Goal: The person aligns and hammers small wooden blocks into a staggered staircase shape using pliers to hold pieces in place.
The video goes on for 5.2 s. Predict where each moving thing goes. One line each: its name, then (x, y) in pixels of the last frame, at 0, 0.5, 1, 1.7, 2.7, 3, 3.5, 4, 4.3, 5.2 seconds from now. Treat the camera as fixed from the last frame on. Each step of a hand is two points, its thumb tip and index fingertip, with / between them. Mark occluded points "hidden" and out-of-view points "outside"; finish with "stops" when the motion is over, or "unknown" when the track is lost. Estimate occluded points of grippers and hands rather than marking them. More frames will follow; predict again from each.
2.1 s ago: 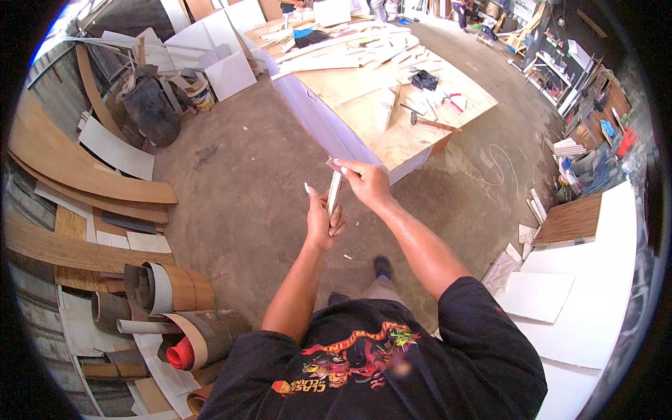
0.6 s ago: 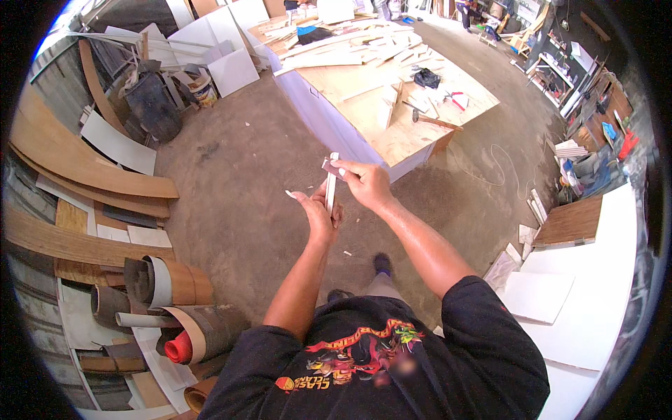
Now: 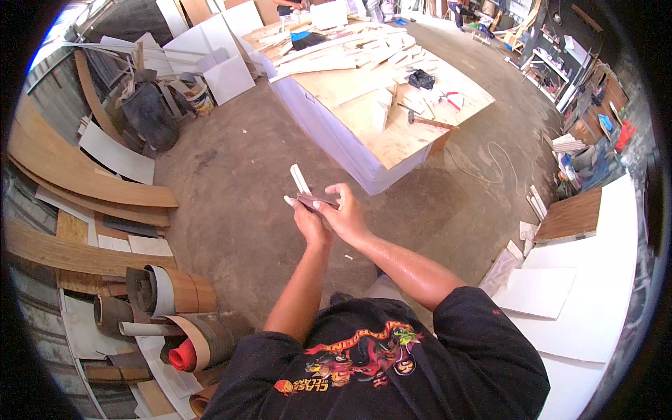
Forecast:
small white wooden block: (302, 186) (288, 189) (295, 206) (296, 215) (294, 206) (295, 208) (297, 210) (302, 214) stops
folded brown sandpaper: (313, 202) (315, 195) (317, 182) (302, 188) (289, 200) (290, 201) (294, 193) (299, 195) (295, 215) (296, 214)
left hand: (285, 200)/(308, 194) (273, 194)/(301, 184) (279, 186)/(296, 196) (263, 207)/(279, 215) (292, 212)/(300, 206) (295, 217)/(302, 208) (298, 219)/(305, 215) (302, 220)/(309, 216) (303, 224)/(310, 220) (308, 223)/(311, 218)
right hand: (321, 203)/(328, 191) (320, 199)/(318, 203) (318, 187)/(323, 185) (303, 191)/(313, 191) (300, 205)/(290, 194) (301, 201)/(291, 189) (300, 204)/(290, 197) (308, 200)/(299, 191) (307, 206)/(297, 199) (305, 216)/(295, 212)

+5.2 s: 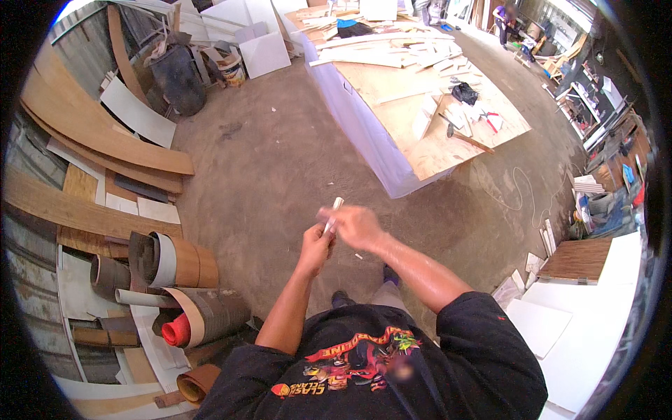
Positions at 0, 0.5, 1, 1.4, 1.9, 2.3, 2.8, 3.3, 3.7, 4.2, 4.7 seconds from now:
small white wooden block: (332, 217) (332, 218) (331, 216) (335, 215) (329, 218) (330, 211) (334, 210) (336, 203) (339, 192) (343, 199) (354, 177)
folded brown sandpaper: (324, 215) (323, 222) (322, 221) (331, 207) (323, 215) (330, 196) (337, 186) (341, 184) (333, 195) (363, 171) (378, 181)
left hand: (335, 226)/(339, 220) (335, 229)/(338, 225) (333, 229)/(337, 225) (337, 227)/(340, 225) (319, 211)/(339, 223) (298, 205)/(334, 214) (301, 202)/(341, 204) (306, 195)/(346, 202) (310, 193)/(342, 194) (318, 177)/(353, 200) (334, 163)/(347, 162)
right hand: (334, 219)/(324, 212) (334, 224)/(324, 216) (336, 216)/(327, 207) (339, 214)/(330, 204) (334, 222)/(324, 211) (338, 202)/(331, 191) (344, 194)/(336, 185) (352, 191)/(344, 178) (345, 205)/(336, 193) (360, 177)/(367, 180) (381, 183)/(380, 196)

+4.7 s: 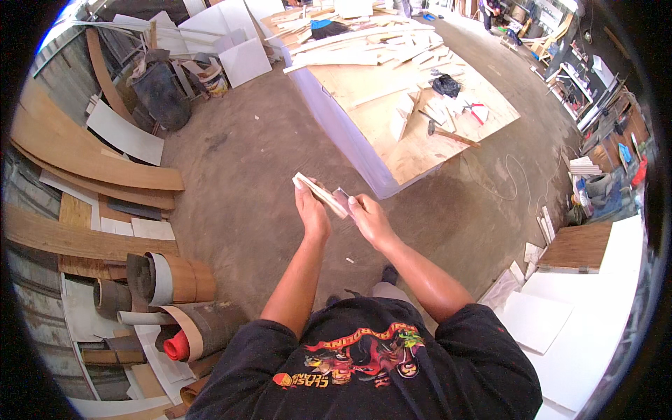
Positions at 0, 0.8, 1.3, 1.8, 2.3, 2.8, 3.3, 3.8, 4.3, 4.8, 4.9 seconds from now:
small white wooden block: (320, 195) (401, 184) (407, 160) (412, 148) (411, 142) (427, 131) (438, 127) (440, 125) (417, 128) (406, 130) (403, 126)
folded brown sandpaper: (343, 199) (406, 147) (417, 126) (425, 119) (421, 129) stops
left hand: (298, 183)/(313, 180) (393, 157)/(406, 168) (405, 140)/(413, 151) (411, 134)/(419, 142) (405, 129)/(414, 137) (424, 122)/(431, 127) (435, 123)/(443, 128) (439, 125)/(440, 133) (424, 131)/(424, 135) (414, 132)/(411, 133) (410, 129)/(407, 129)
right hand: (348, 199)/(351, 211) (408, 158)/(405, 152) (416, 139)/(415, 135) (423, 129)/(422, 128) (418, 139)/(416, 139) (437, 119)/(434, 121) (445, 117)/(437, 120) (439, 113)/(439, 119) (432, 139)/(433, 138) (422, 141)/(423, 136) (418, 139)/(418, 133)

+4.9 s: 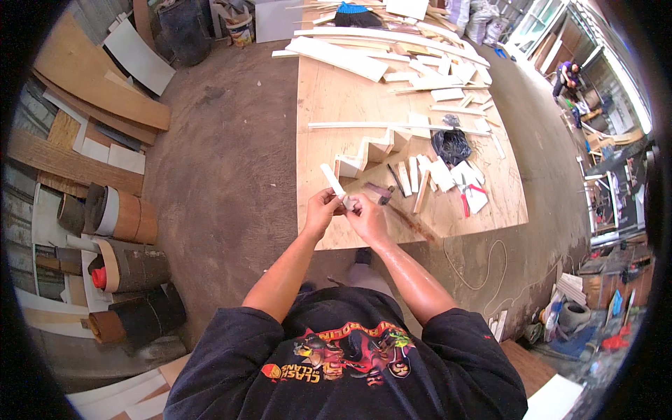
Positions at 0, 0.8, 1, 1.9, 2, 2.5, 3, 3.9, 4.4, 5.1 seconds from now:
small white wooden block: (336, 186) (316, 195) (304, 187) (296, 175) (297, 175) (310, 215) (312, 207) (310, 194) (311, 190) (318, 187)
wooden zigzag staircase assembly: (370, 150) (371, 153) (365, 156) (361, 156) (361, 159) (362, 186) (351, 159) (354, 157) (357, 156) (368, 161)
left hand: (341, 195)/(342, 191) (317, 198)/(320, 198) (307, 189)/(311, 190) (300, 175)/(300, 175) (298, 176)/(300, 175) (310, 217)/(315, 214) (313, 207)/(319, 207) (314, 197)/(317, 199) (315, 194)/(317, 197) (320, 189)/(322, 191)
right hand: (345, 211)/(352, 202) (362, 170)/(363, 156) (353, 166)/(358, 163) (403, 159)/(408, 156) (402, 162)/(407, 159) (405, 181)/(403, 187) (389, 125)/(384, 121) (392, 122)/(387, 121) (396, 127)/(390, 125) (404, 141)/(402, 144)

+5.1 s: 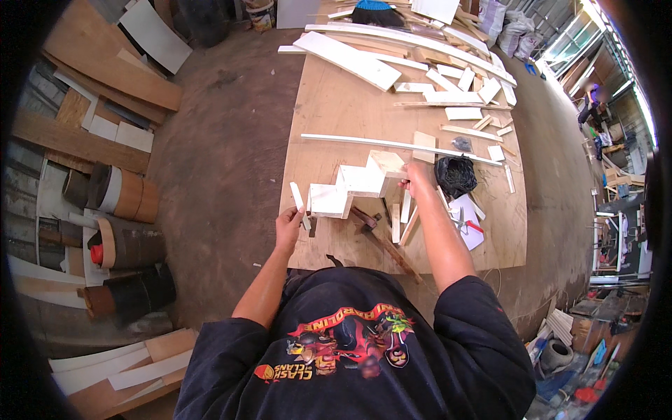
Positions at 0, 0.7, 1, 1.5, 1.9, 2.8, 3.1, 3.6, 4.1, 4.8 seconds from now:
small white wooden block: (300, 206) (303, 208) (320, 195) (320, 201) (308, 200) (296, 197) (299, 183) (309, 188) (296, 192) (306, 193)
wooden zigzag staircase assembly: (357, 184) (357, 206) (362, 209) (360, 212) (351, 204) (347, 186) (348, 185) (346, 196) (351, 197) (354, 195)
left hand: (302, 208)/(305, 209) (306, 211)/(308, 214) (321, 197)/(322, 201) (321, 203)/(322, 208) (308, 201)/(313, 206) (294, 198)/(302, 199) (299, 187)/(305, 190) (309, 189)/(315, 194) (296, 194)/(303, 196) (306, 195)/(312, 200)
right hand: (403, 164)/(399, 167) (406, 193)/(405, 189) (388, 217)/(391, 225) (377, 219)/(374, 227) (362, 208)/(362, 209) (336, 185)/(343, 197) (338, 184)/(346, 197) (346, 199)/(352, 198) (361, 204)/(364, 201) (364, 216)/(367, 207)

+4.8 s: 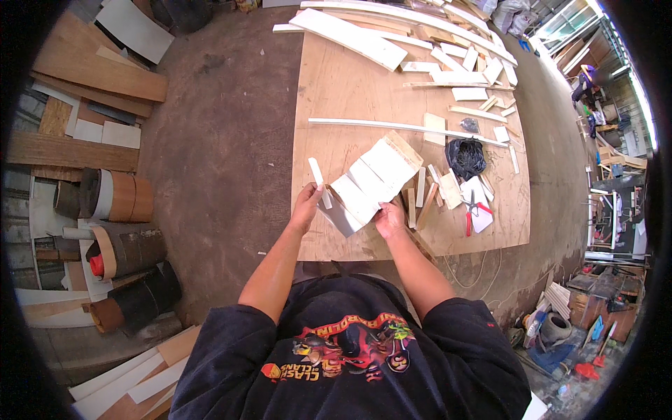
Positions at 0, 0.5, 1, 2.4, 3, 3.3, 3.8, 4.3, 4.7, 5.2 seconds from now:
small white wooden block: (319, 183) (339, 188) (334, 208) (324, 148) (452, 203) (510, 279) (506, 399) outside outside outside
wooden zigzag staircase assembly: (369, 182) (355, 170) (360, 183) (413, 202) (463, 289) (485, 357) outside outside hidden outside
left hand: (321, 185)/(326, 190) (333, 198)/(327, 190) (331, 222)/(327, 213) (323, 148)/(333, 148) (455, 198)/(454, 210) (514, 276)/(506, 289) (511, 398)/(503, 402) outside outside outside
right hand: (378, 202)/(380, 192) (349, 194)/(349, 192) (363, 211)/(362, 205) (440, 233)/(449, 245) (463, 318)/(471, 312) (480, 381)/(488, 380) outside unknown

